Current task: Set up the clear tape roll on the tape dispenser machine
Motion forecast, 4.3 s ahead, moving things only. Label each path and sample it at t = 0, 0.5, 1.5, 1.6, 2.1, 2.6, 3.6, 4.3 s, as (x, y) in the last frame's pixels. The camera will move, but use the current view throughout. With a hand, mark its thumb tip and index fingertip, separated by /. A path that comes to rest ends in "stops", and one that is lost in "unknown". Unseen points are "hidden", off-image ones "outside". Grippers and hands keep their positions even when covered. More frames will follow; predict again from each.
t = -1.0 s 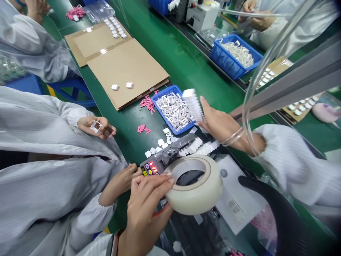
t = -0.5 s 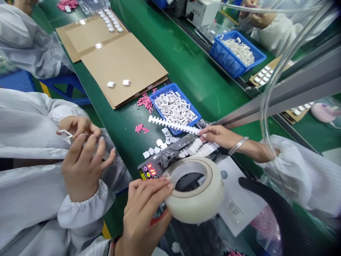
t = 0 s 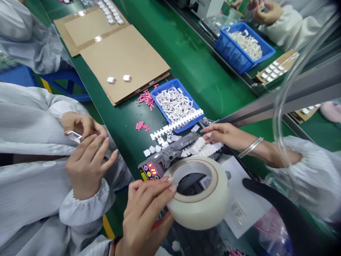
clear tape roll: (198, 192) (196, 191) (197, 192) (197, 192) (197, 196) (196, 197) (197, 190) (196, 185)
left hand: (171, 203)/(180, 193) (171, 199)/(177, 194) (170, 199)/(177, 192) (170, 199)/(176, 192) (170, 201)/(178, 192) (171, 203)/(177, 196) (172, 198)/(176, 188) (170, 191)/(173, 184)
right hand: (208, 136)/(201, 133) (209, 144)/(201, 137) (207, 144)/(193, 131) (209, 137)/(202, 131) (185, 154)/(196, 154) (185, 153)/(197, 152) (184, 155)/(191, 161) (186, 157)/(175, 167)

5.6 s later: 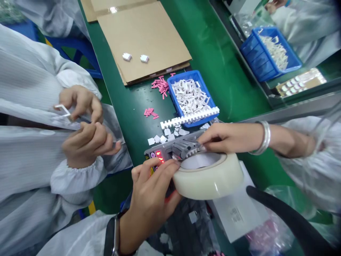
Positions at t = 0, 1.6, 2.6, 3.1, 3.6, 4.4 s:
clear tape roll: (208, 175) (203, 165) stops
left hand: (174, 177)/(180, 165) (159, 208)/(164, 189) (160, 207)/(168, 182) (161, 213)/(166, 181) (159, 216)/(166, 183) (162, 211)/(169, 179)
right hand: (203, 149)/(196, 160) outside (232, 229)/(227, 186) (245, 238)/(237, 199) unknown

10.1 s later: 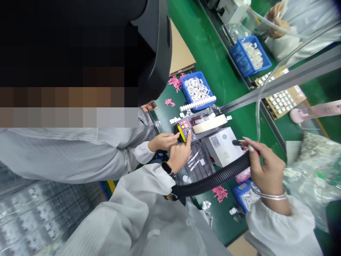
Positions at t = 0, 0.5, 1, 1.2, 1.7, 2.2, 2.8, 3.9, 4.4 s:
left hand: (188, 149)/(190, 132) (187, 145)/(189, 133) (190, 147)/(190, 134) (200, 158)/(200, 142) (199, 161)/(198, 144) (195, 157)/(192, 139) (190, 150)/(188, 135) (189, 150)/(185, 134) (186, 154)/(188, 137)

